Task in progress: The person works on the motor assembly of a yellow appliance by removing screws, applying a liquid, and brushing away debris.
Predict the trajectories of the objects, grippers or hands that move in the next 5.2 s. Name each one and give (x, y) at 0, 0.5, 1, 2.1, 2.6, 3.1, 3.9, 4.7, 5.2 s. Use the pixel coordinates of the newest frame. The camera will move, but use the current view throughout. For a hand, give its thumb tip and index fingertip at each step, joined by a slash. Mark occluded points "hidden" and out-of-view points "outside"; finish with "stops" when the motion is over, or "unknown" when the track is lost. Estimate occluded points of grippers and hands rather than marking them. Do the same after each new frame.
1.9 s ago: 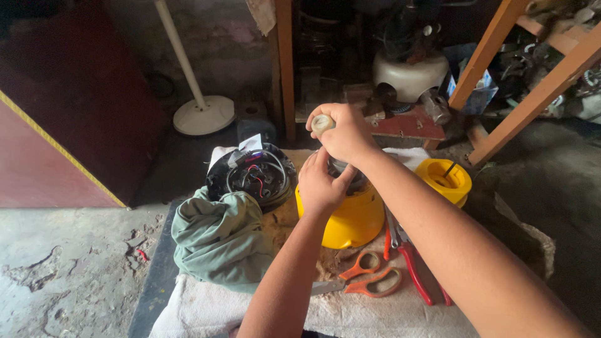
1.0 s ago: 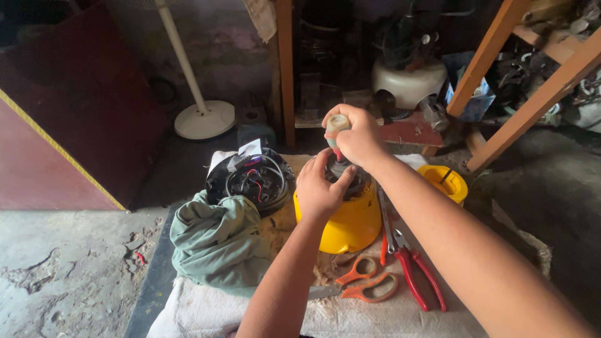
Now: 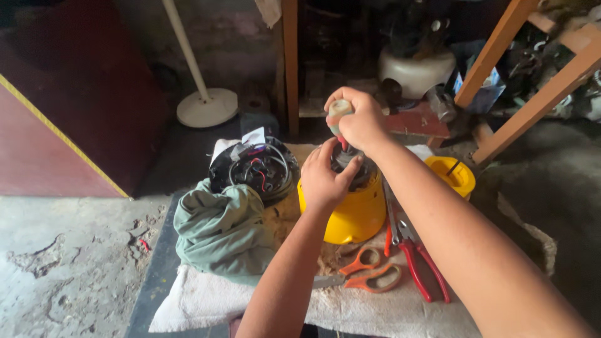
small squeeze bottle with red nozzle: (339, 116) (346, 108) (409, 171) (398, 192) (399, 187) stops
paintbrush with orange-red handle: (388, 235) (388, 235) (388, 235) (388, 235) (388, 235) (388, 235) (388, 235) (392, 229) (413, 190)
right hand: (335, 120)/(329, 111) (346, 117)/(338, 111) (416, 177)/(414, 158) (406, 215)/(399, 204) (400, 208)/(388, 197) (392, 214)/(389, 199) (389, 219)/(389, 204) (396, 236)/(388, 224) (394, 194)/(401, 187)

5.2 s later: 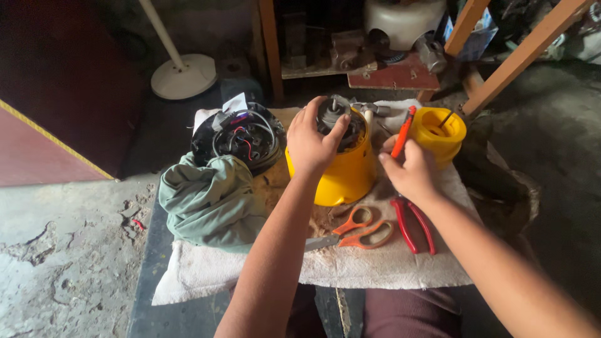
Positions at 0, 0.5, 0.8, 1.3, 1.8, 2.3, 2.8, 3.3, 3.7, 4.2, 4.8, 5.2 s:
paintbrush with orange-red handle: (398, 146) (418, 72) (400, 78) (403, 89) (397, 82) (401, 73) (414, 54) (392, 71) (395, 82) (420, 95) (410, 102) (318, 115)
left hand: (346, 116)/(324, 99) (345, 119)/(325, 99) (346, 118)/(324, 100) (346, 118)/(324, 101) (345, 120)/(322, 100) (347, 118)/(324, 99) (347, 119)/(327, 99) (345, 119)/(324, 99) (346, 118)/(323, 99) (344, 119)/(321, 101) (343, 123)/(323, 102) (316, 117)/(316, 98)
right hand: (381, 153)/(388, 145) (400, 73)/(407, 73) (392, 75)/(395, 77) (396, 104)/(396, 100) (387, 90)/(392, 85) (389, 76)/(396, 63) (399, 51)/(411, 43) (374, 77)/(384, 69) (381, 80)/(393, 74) (407, 89)/(416, 85) (392, 100)/(399, 96) (312, 118)/(319, 88)

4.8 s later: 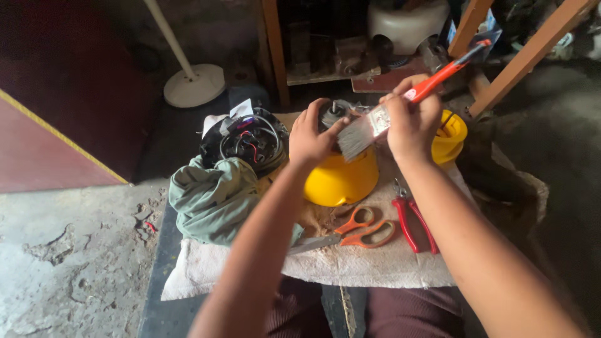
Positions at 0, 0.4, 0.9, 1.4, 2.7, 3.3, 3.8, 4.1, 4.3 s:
paintbrush with orange-red handle: (408, 98) (319, 112) (271, 114) (249, 111) (297, 73) (290, 70) (310, 99) (320, 94) (312, 97)
left hand: (345, 121)/(326, 101) (318, 115)/(318, 97) (262, 102)/(260, 102) (244, 95)/(237, 97) (310, 38)/(305, 65) (297, 35)/(297, 63) (342, 88)/(316, 101) (339, 72)/(330, 93) (322, 65)/(317, 96)
right hand: (392, 97)/(398, 93) (314, 116)/(320, 87) (332, 105)/(336, 99) (332, 106)/(336, 99) (332, 108)/(334, 102) (330, 104)/(335, 97) (335, 106)/(340, 97) (332, 105)/(337, 99) (333, 106)/(335, 98)

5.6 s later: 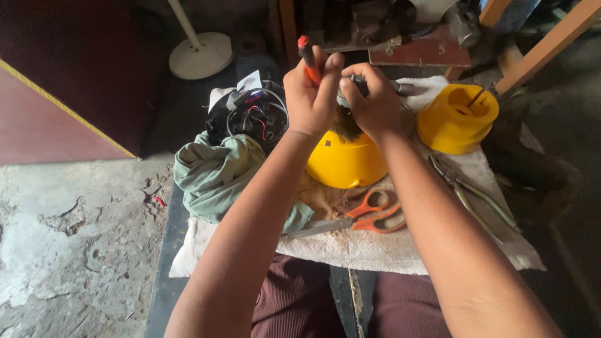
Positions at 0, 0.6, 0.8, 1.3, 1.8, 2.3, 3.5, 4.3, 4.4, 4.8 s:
paintbrush with orange-red handle: (323, 89) (293, 109) (306, 97) (300, 91) (296, 91) (315, 91) (323, 93) (324, 85) (346, 94) (311, 81)
left hand: (336, 57)/(322, 78) (312, 66)/(305, 85) (326, 69)/(319, 90) (320, 69)/(319, 82) (307, 67)/(315, 77) (337, 79)/(331, 84) (341, 81)/(340, 78) (346, 82)/(344, 85) (365, 100)/(359, 92) (332, 70)/(326, 82)

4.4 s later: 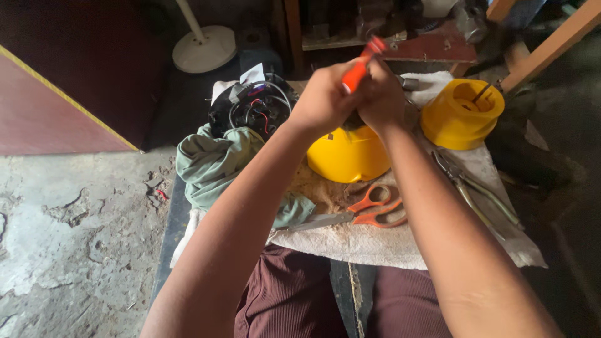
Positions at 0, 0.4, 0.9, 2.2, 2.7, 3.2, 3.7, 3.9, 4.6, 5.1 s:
paintbrush with orange-red handle: (351, 84) (316, 71) (276, 75) (285, 87) (272, 97) (269, 95) (279, 92) (282, 95) (319, 97) (302, 92)
left hand: (371, 91)/(365, 82) (338, 60)/(331, 72) (278, 47)/(294, 64) (297, 65)/(301, 81) (281, 74)/(285, 94) (285, 78)/(288, 91) (292, 74)/(290, 96) (297, 79)/(300, 103) (341, 77)/(347, 95) (321, 78)/(313, 95)
right hand: (355, 82)/(355, 67) (349, 72)/(354, 63) (349, 69)/(353, 61) (348, 69)/(352, 61) (347, 67)/(352, 59) (351, 68)/(355, 62) stops

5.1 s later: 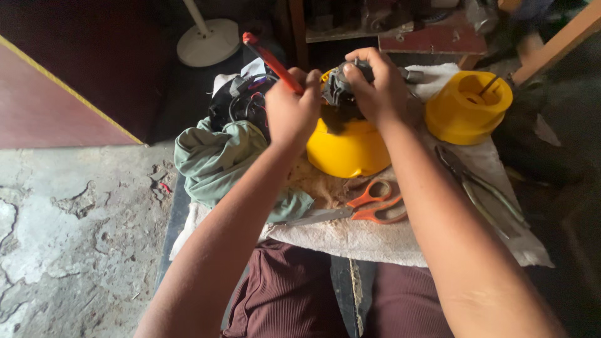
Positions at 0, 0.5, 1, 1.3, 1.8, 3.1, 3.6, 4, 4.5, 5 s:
paintbrush with orange-red handle: (299, 89) (267, 98) (283, 93) (286, 99) (269, 101) (343, 13) (423, 4) (413, 26) (410, 23) (371, 18)
left hand: (317, 75)/(309, 92) (281, 78)/(287, 93) (299, 99)/(295, 96) (304, 103)/(299, 97) (295, 98)/(290, 98) (367, 14)/outside (371, 110)/(349, 55) (372, 87)/(349, 59) (370, 87)/(349, 57) (362, 79)/(351, 56)
right hand: (348, 68)/(352, 60) (345, 68)/(349, 59) (346, 69)/(350, 62) (346, 69)/(350, 60) (346, 68)/(350, 60) (339, 55)/(350, 30) (384, 4)/outside (379, 30)/(391, 19) (381, 29)/(394, 16) (354, 36)/(361, 23)

